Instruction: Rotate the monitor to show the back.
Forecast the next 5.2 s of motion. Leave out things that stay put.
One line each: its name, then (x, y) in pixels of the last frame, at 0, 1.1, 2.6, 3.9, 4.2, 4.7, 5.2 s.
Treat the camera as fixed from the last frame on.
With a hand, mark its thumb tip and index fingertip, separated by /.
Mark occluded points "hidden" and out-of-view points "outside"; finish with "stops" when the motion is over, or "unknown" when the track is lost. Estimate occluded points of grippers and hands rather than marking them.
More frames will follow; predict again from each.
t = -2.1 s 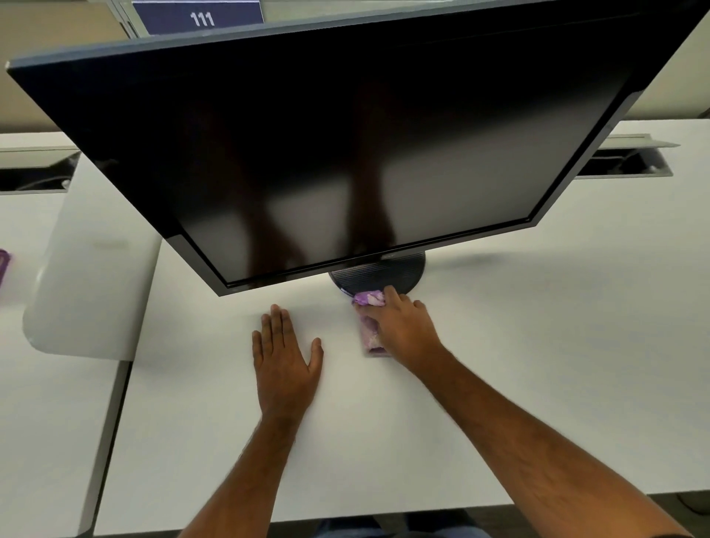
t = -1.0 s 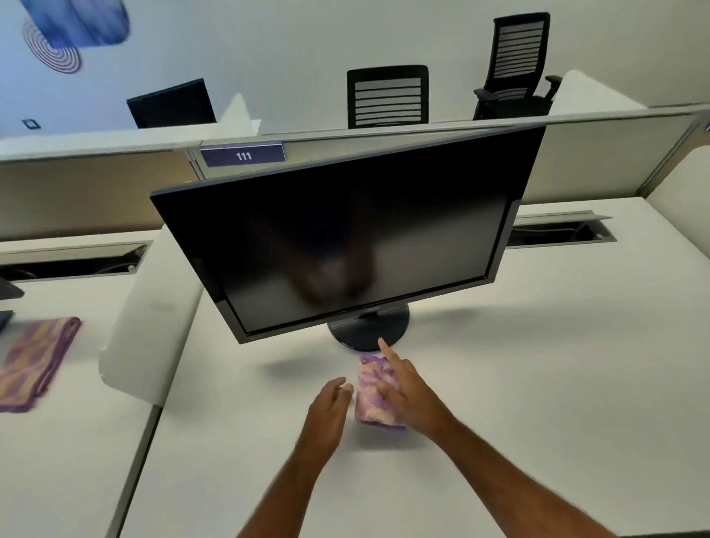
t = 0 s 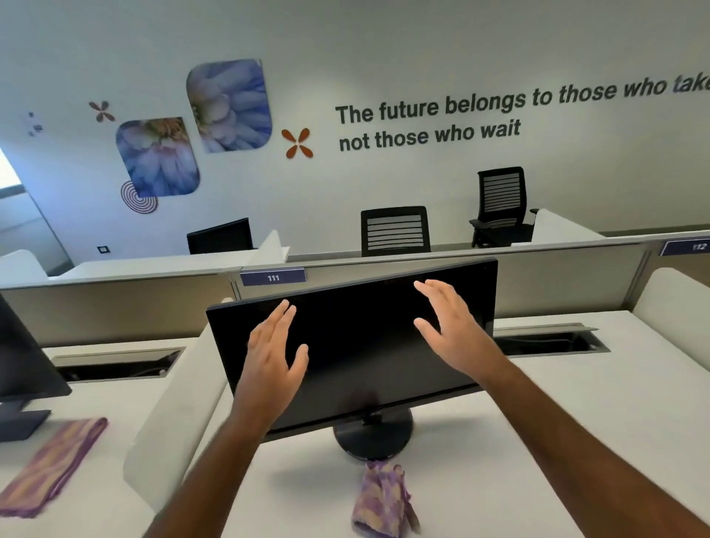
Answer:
black Acer monitor: (361, 349) (359, 358) (368, 375) (364, 379) (379, 367) (388, 355) (377, 342)
left hand: (304, 347)/(293, 309) (285, 319)/(271, 297) (320, 348)/(337, 339) (346, 269)/(361, 256) (336, 272)/(352, 257) (317, 277)/(332, 261) (297, 283)/(316, 271)
right hand: (419, 320)/(419, 285) (438, 286)/(419, 259) (391, 266)/(366, 254) (341, 380)/(347, 334) (379, 376)/(369, 329) (456, 354)/(417, 319) (487, 321)/(448, 297)

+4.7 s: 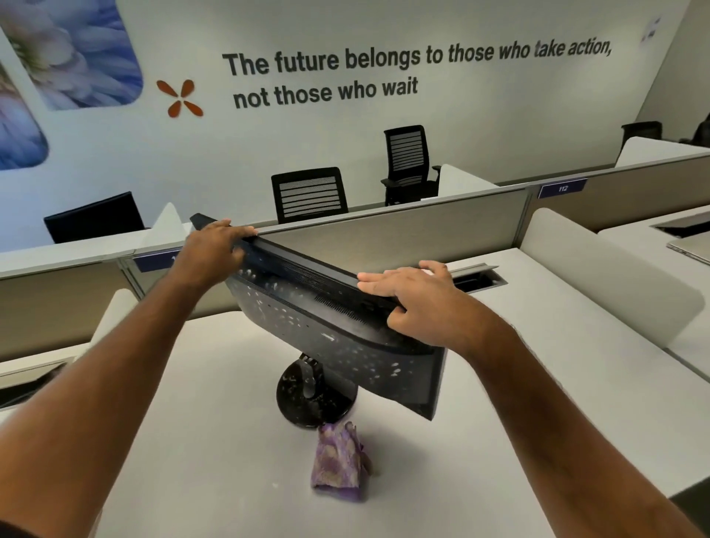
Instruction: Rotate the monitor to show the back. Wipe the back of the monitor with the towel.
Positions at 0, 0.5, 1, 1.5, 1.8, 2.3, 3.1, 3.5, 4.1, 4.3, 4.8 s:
black Acer monitor: (327, 322) (313, 310) (306, 312) (304, 313) (296, 309) stops
purple and pink towel: (339, 460) (339, 460) (339, 460) (339, 460) (339, 460) (334, 463) (381, 358) (440, 267) (434, 221) (412, 222) (406, 227)
left hand: (237, 250)/(252, 230) (214, 260)/(234, 244) (215, 277)/(227, 263) (234, 296)/(228, 269) (259, 357)/(247, 317) (310, 459)/(289, 444) (357, 373)/(357, 364) (346, 286)/(336, 261) (309, 281)/(289, 248) (309, 281)/(290, 247) (296, 280)/(291, 247)
right hand: (399, 307)/(357, 280) (421, 272)/(382, 254) (394, 256)/(381, 229) (370, 280)/(363, 250) (338, 413)/(335, 391) (327, 462)/(339, 443) (371, 374)/(372, 361) (432, 281)/(438, 272) (407, 244)/(424, 235) (382, 250)/(400, 239) (390, 257)/(404, 246)

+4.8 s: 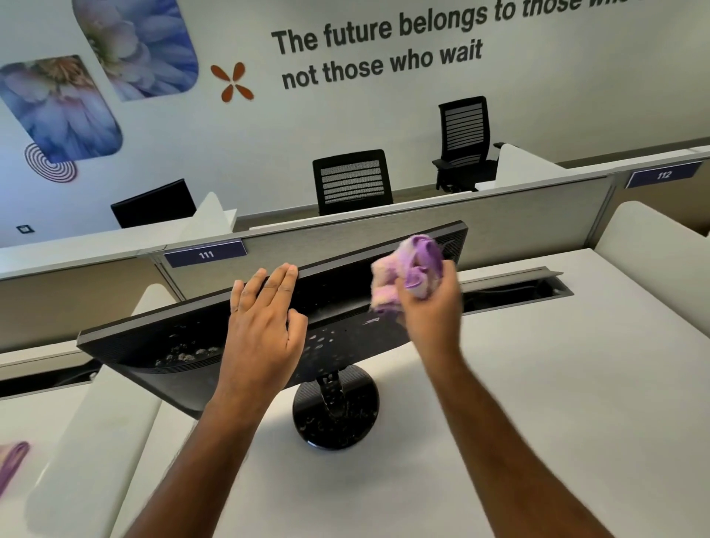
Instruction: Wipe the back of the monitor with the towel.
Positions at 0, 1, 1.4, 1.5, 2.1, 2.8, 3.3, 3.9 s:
purple and pink towel: (406, 273) (483, 247) (445, 259) (484, 246) (439, 259) (308, 300) (314, 293) (314, 297)
left hand: (289, 309)/(289, 266) (290, 310)/(290, 267) (291, 311)/(290, 268) (292, 312)/(291, 269) (288, 312)/(289, 265) (208, 336)/(203, 290) (204, 340)/(200, 290) (106, 362)/(108, 313)
right hand: (409, 280)/(427, 268) (464, 254)/(486, 243) (442, 261)/(460, 249) (471, 253)/(491, 241) (431, 271)/(446, 258) (327, 302)/(339, 281) (332, 287)/(345, 280) (340, 290)/(354, 283)

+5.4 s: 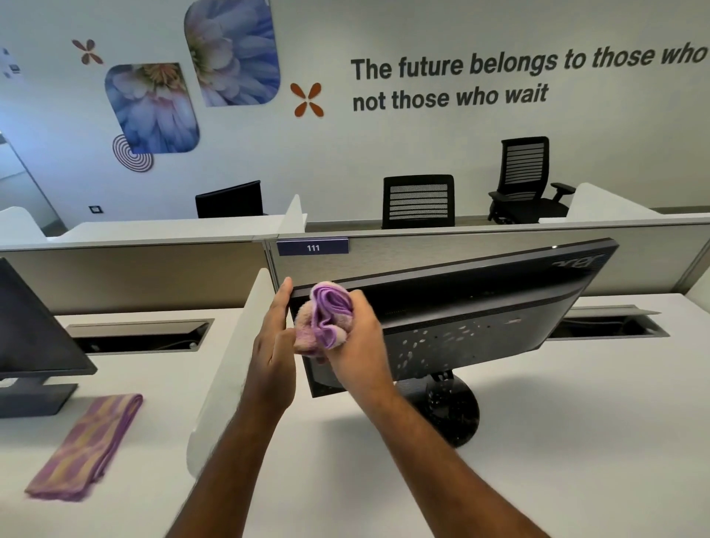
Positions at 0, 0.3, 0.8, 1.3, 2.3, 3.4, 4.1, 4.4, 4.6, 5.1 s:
purple and pink towel: (324, 318) (394, 312) (323, 319) (384, 329) (639, 299) (602, 284) (602, 288) (595, 293) (569, 293) (571, 290)
left hand: (293, 321)/(291, 280) (289, 335)/(290, 285) (288, 327)/(293, 284) (288, 328)/(291, 284) (481, 292)/(463, 255) (480, 298)/(474, 263) (477, 302)/(474, 264) (480, 300)/(474, 264) stops
right hand: (310, 326)/(329, 302) (385, 319)/(402, 308) (305, 323)/(325, 304) (372, 330)/(389, 311) (637, 305)/(643, 280) (606, 291)/(589, 279) (607, 292)/(594, 273) (574, 298)/(552, 280) (551, 303)/(537, 282) (560, 305)/(552, 285)

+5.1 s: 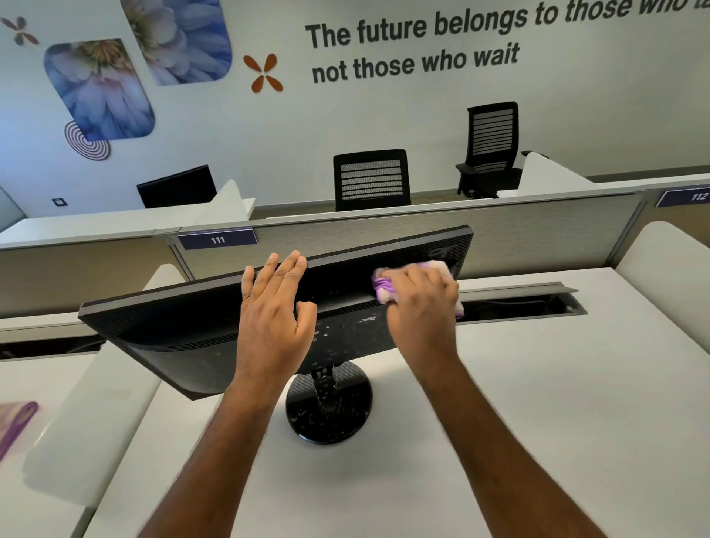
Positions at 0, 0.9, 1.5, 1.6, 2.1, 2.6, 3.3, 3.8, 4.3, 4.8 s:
purple and pink towel: (413, 284) (381, 293) (414, 287) (387, 291) (385, 288) (370, 294) (366, 294) (275, 318) (351, 299) (245, 323)
left hand: (300, 300)/(300, 259) (299, 299)/(299, 259) (297, 297)/(301, 257) (300, 295)/(302, 257) (243, 304)/(243, 267) (194, 311)/(198, 276) (184, 317)/(194, 280) (178, 322)/(188, 283) (178, 323)/(190, 283) (154, 326)/(172, 285)
right hand: (401, 301)/(394, 279) (364, 306)/(360, 288) (400, 301)/(395, 284) (372, 307)/(366, 288) (382, 306)/(379, 284) (363, 309)/(357, 289) (359, 311)/(355, 288) (240, 340)/(249, 312) (331, 309)/(336, 294) (229, 343)/(233, 317)

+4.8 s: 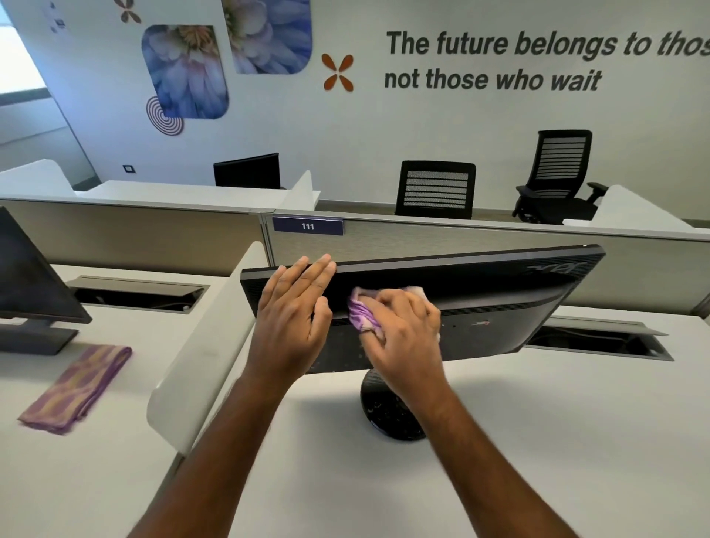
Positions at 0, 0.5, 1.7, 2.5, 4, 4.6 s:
purple and pink towel: (383, 310) (440, 305) (303, 322) (287, 318) (417, 300) (549, 294)
left hand: (317, 298)/(329, 263) (251, 299)/(252, 263) (245, 310)/(250, 272) (221, 298)/(246, 270) (272, 290)/(275, 261) (411, 289)/(402, 253)
right hand: (369, 325)/(368, 301) (419, 313)/(421, 296) (266, 330)/(273, 310) (253, 333)/(259, 309) (411, 312)/(410, 291) (540, 306)/(547, 281)

